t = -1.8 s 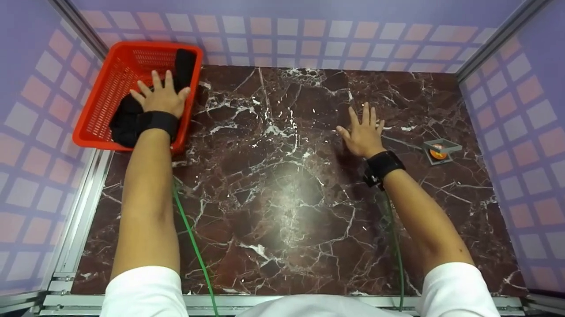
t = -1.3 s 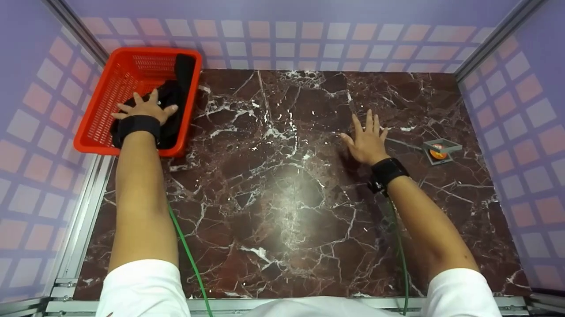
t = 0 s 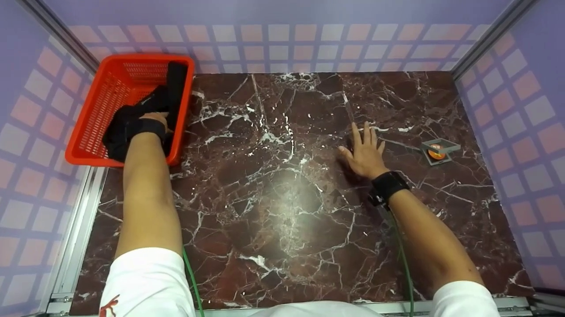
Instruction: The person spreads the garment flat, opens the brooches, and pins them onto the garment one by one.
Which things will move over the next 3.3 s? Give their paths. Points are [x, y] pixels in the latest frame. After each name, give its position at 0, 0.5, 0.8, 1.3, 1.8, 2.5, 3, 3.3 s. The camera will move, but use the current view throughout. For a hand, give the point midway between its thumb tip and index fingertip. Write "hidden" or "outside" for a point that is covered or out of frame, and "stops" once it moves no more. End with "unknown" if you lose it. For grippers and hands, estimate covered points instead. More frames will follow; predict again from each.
black button-up shirt: hidden hidden hidden [155, 117] [155, 112] [151, 101] [154, 82] hidden

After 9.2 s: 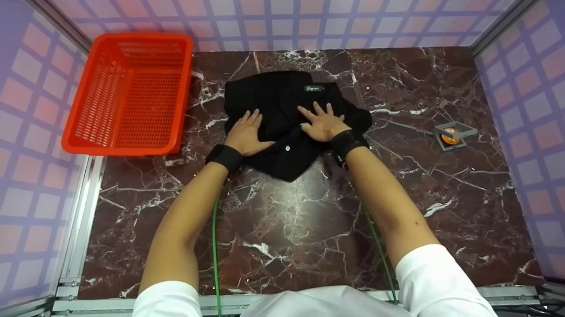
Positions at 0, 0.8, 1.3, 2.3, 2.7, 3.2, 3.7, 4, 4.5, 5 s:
black button-up shirt: [289, 121] [292, 127] [295, 133] stops
left hand: [265, 125] [268, 146] [272, 159] [265, 118] [264, 113] [245, 111] [232, 118] [226, 121] [222, 128] [218, 134]

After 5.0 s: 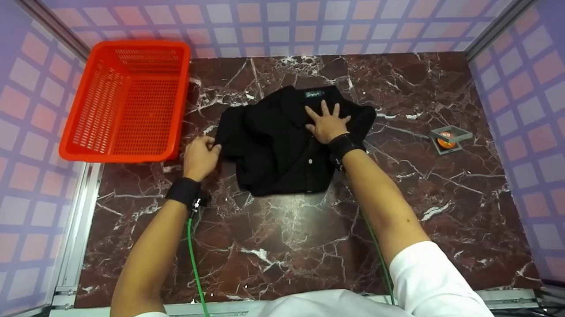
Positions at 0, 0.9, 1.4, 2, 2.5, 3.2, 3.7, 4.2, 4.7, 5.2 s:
left hand: [215, 140] [208, 148] [199, 152] [194, 163] [231, 139] [296, 124] [303, 127] stops

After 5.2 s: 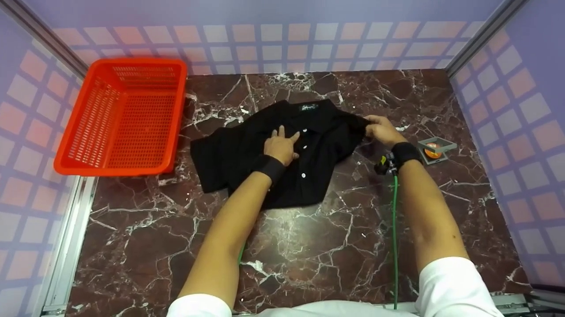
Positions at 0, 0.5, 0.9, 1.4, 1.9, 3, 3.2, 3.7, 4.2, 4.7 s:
black button-up shirt: [286, 152] [286, 153] [287, 153] [290, 153] [292, 153] [295, 153] [296, 153] [298, 153] stops
right hand: [360, 127] [360, 136] [366, 143] [375, 134] [378, 147] [399, 143] [399, 145] [403, 155] [412, 144] [428, 125]

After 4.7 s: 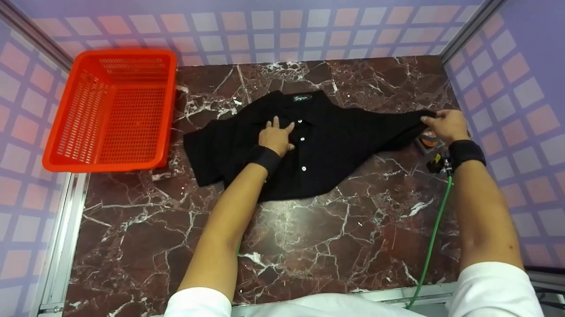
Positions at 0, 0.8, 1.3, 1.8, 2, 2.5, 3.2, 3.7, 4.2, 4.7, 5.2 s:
left hand: [291, 132] [291, 132] [291, 131] [289, 127] [288, 126] [288, 124] [243, 142] [219, 170] [239, 174] [227, 184] [237, 185]
right hand: [423, 113] [402, 116] [409, 123] [411, 128] [408, 128] [312, 118] [288, 117] [280, 122] [280, 123] [271, 123] [269, 121]

